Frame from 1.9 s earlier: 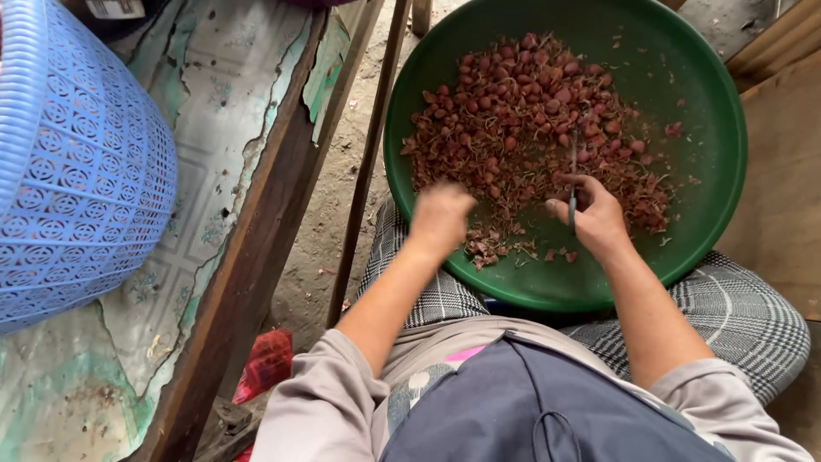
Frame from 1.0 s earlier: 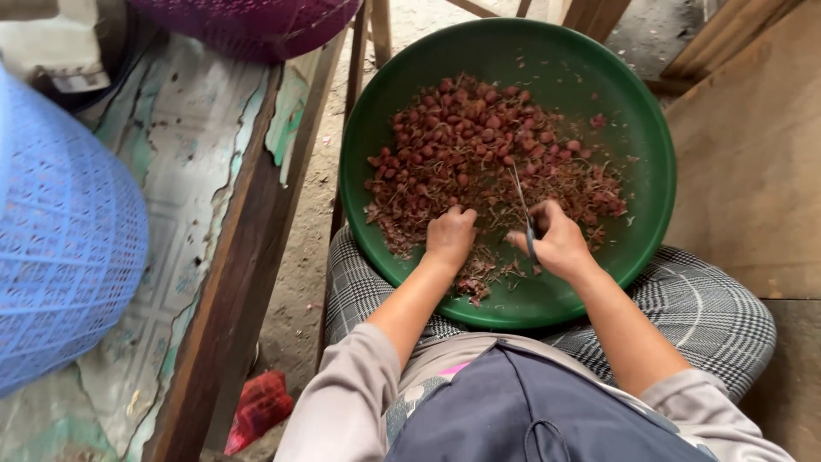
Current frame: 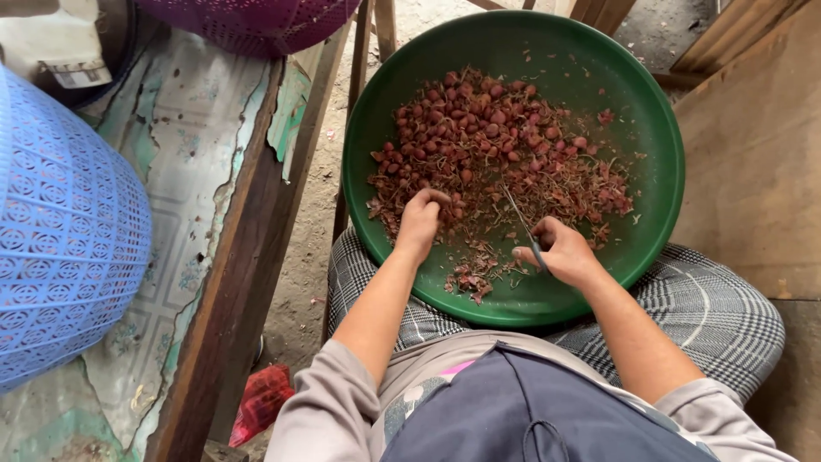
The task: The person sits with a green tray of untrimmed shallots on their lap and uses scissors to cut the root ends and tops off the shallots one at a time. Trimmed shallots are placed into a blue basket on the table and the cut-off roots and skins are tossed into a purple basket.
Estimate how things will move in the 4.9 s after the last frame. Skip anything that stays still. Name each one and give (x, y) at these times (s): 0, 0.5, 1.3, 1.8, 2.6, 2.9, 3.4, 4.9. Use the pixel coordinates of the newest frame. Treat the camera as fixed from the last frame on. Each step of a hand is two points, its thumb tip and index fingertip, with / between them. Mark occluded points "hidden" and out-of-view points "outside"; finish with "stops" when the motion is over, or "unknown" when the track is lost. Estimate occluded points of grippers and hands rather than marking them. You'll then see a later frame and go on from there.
black-handled scissors: (526, 228) (521, 234) (528, 224) (509, 241) (511, 241) (512, 254) (528, 227) (516, 236)
small handful of shallots: (440, 209) (452, 211) (492, 245) (482, 223) (476, 220) (486, 231) (445, 227) (441, 229)
left hand: (444, 205)/(449, 197) (457, 210)/(456, 201) (500, 254)/(490, 235) (490, 230)/(485, 218) (474, 220)/(478, 202) (482, 232)/(481, 226) (451, 212)/(450, 215) (450, 214)/(445, 215)
right hand: (516, 254)/(533, 239) (514, 258)/(529, 240) (508, 239)/(519, 220) (506, 267)/(523, 246) (508, 270)/(521, 249) (505, 275)/(518, 256) (515, 252)/(530, 239) (505, 259)/(517, 246)

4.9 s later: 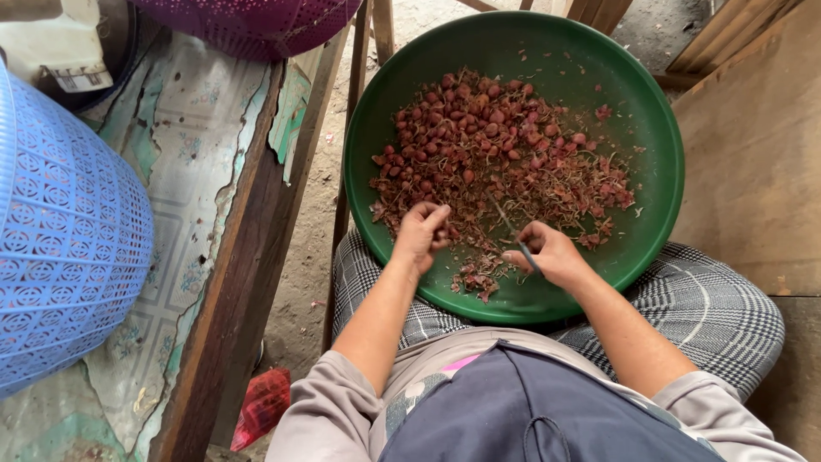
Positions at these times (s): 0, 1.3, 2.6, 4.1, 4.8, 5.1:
black-handled scissors: (516, 235) (498, 250) (522, 233) (548, 215) (359, 181) (419, 203)
small handful of shallots: (441, 228) (471, 237) (501, 228) (468, 248) hidden hidden
left hand: (450, 213)/(445, 214) (479, 234)/(474, 230) (510, 228)/(511, 224) (462, 209)/(494, 225) (198, 122)/(194, 145) (237, 143)/(105, 89)
right hand: (505, 257)/(517, 245) (497, 275)/(510, 259) (518, 244)/(528, 218) (524, 226)/(538, 207) (353, 224)/(347, 164) (399, 224)/(416, 185)

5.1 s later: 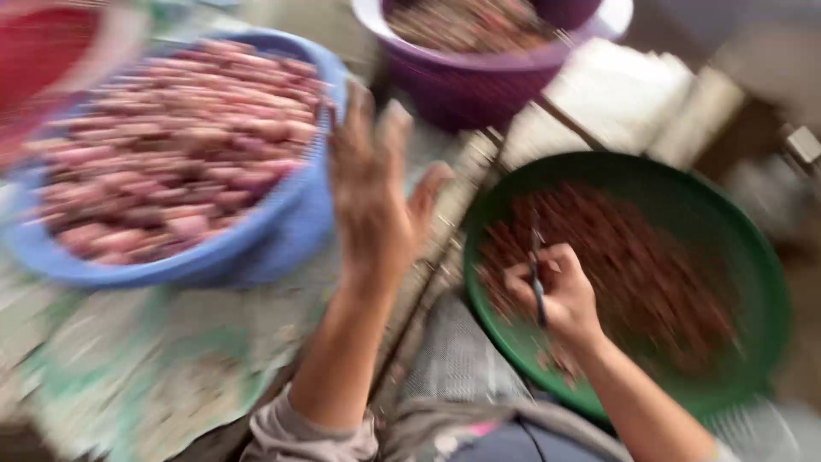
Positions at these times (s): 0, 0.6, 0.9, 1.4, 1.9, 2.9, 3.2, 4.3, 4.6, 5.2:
black-handled scissors: (536, 273) (559, 287) (537, 268) (550, 273) (565, 279) stops
purple plastic basket: (488, 41) (488, 41) (488, 41) (488, 41) (488, 41) (506, 2) (541, 15) (619, 146) (639, 181) (628, 170)
handful of shallot skins and roots: hidden hidden hidden (567, 305) (565, 312) (633, 289) (673, 292) hidden hidden hidden
left hand: (449, 177)/(399, 121) (537, 308)/(546, 310) (523, 296)/(525, 295) (534, 291)/(536, 260) (576, 312)/(564, 283) (470, 59)/(457, 63) (463, 78)/(447, 77) (515, 179)/(507, 172) (545, 201)/(540, 196) (556, 203)/(556, 208)
right hand: (510, 285)/(532, 259) (663, 314)/(678, 310) (624, 315)/(645, 300) (562, 323)/(577, 281) (555, 335)/(556, 295) (627, 281)/(625, 283) (689, 274)/(676, 272) (667, 334)/(689, 318) (590, 333)/(605, 308) (579, 344)/(583, 328)

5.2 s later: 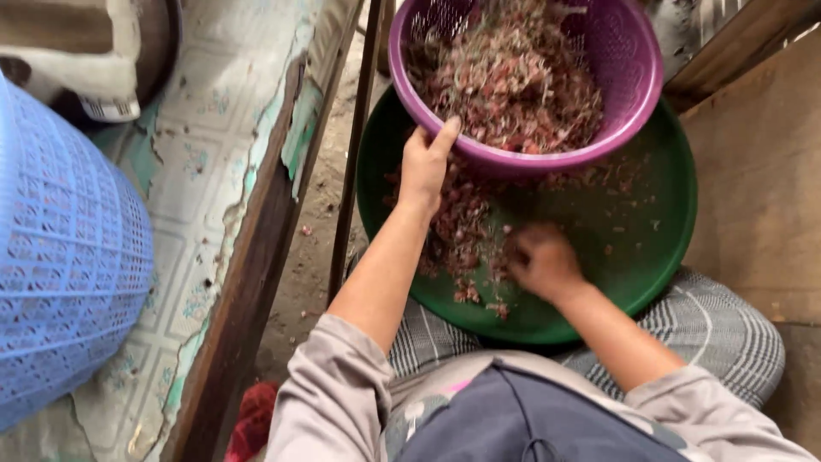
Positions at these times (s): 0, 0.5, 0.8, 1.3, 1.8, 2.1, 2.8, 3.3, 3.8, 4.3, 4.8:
purple plastic basket: (526, 71) (529, 78) (544, 91) (520, 57) (536, 90) (526, 74) (526, 79) (526, 74) (523, 75) (598, 55) outside
clump of shallot skins and roots: (494, 263) (534, 262) (530, 263) (525, 265) (520, 264) (507, 261) (500, 272) (570, 224) hidden hidden hidden
left hand: (452, 121)/(454, 124) (458, 124)/(459, 130) (462, 129)/(463, 134) (427, 110)/(425, 111) (451, 131)/(453, 130) (458, 126)/(460, 130) (461, 128)/(460, 134) (460, 140)/(460, 147) (466, 134)/(414, 109) (507, 117)/(460, 76) (468, 62)/(424, 43)
right hand: (510, 261)/(511, 244) (458, 284)/(457, 266) (467, 289)/(460, 270) (585, 193)/(601, 168) (544, 248)/(543, 231) (511, 253)/(501, 238) (497, 295)/(493, 255) (559, 209)/(567, 219) (599, 176)/(615, 168) (644, 141)/(646, 135) (575, 142)/(605, 106)

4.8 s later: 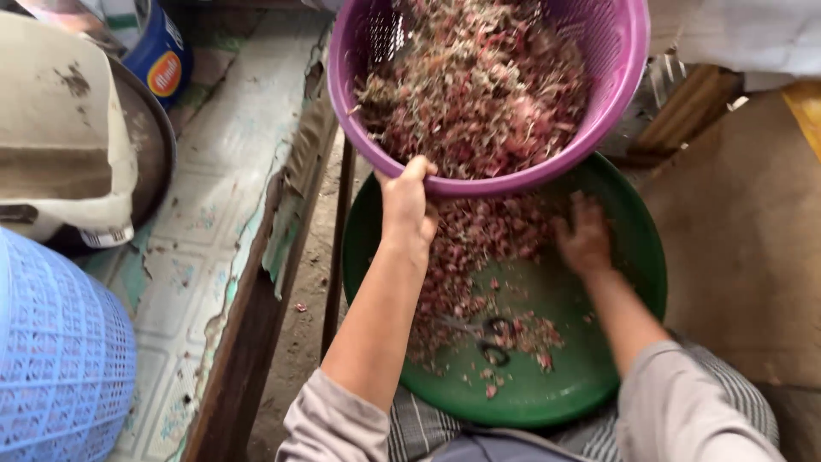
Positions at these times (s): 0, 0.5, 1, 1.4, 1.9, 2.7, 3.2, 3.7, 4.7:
black-handled scissors: (478, 334) (478, 334) (478, 334) (478, 334) (486, 344) (535, 305) (516, 314) (524, 315) (551, 320)
purple plastic basket: (488, 77) (471, 72) (482, 120) (529, 163) (531, 172) stops
left hand: (428, 165)/(390, 148) (401, 179)/(355, 157) (414, 204)/(373, 177) (463, 222)/(434, 193) (448, 282)/(443, 270) (489, 304)/(482, 295) (505, 305)/(504, 307) (537, 310)/(527, 309) (514, 301)/(517, 293)
right hand: (545, 215)/(567, 182) (450, 183)/(454, 158) (513, 220)/(521, 206) (460, 317)/(450, 281) (502, 359)/(501, 341) (567, 319)/(556, 306) (527, 340)/(531, 320) (525, 347)/(531, 312) (544, 353)/(559, 320)

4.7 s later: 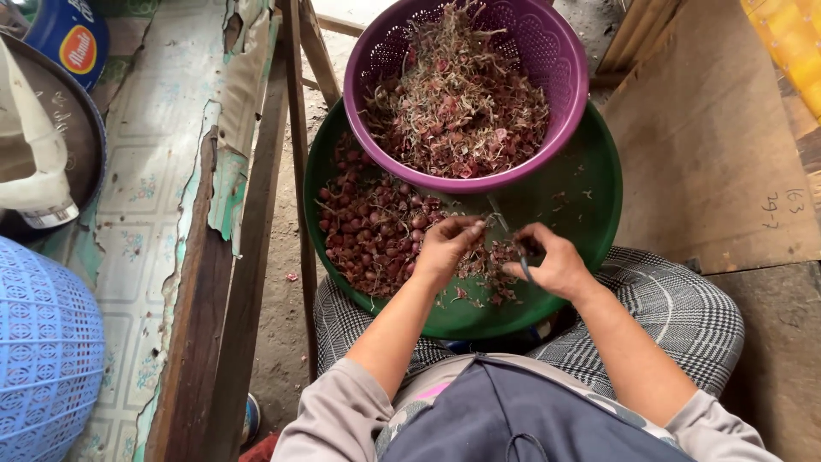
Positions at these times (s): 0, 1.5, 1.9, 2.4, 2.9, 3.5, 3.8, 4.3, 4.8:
black-handled scissors: (511, 237) (505, 261) (503, 241) (530, 226) (514, 267) (516, 252) (511, 256) (489, 267) (490, 261)
small red shallot: (478, 226) (475, 243) (477, 244) (495, 252) (477, 245) hidden hidden hidden hidden
small red shallot: hidden hidden hidden hidden hidden hidden (422, 206) (461, 230) (459, 238)
left hand: (477, 228)/(481, 220) (481, 246)/(472, 242) (479, 242)/(480, 243) (488, 254)/(488, 246) (481, 250)/(474, 241) (444, 222)/(434, 207) (431, 215)/(426, 203) (461, 237)/(456, 223) (465, 246)/(459, 234)
right hand: (508, 270)/(520, 238) (500, 281)/(512, 258) (498, 269)/(504, 243) (507, 250)/(514, 231) (508, 291)/(517, 269) (509, 274)/(516, 258) (503, 279)/(512, 258) (478, 287)/(495, 263) (483, 282)/(498, 268)

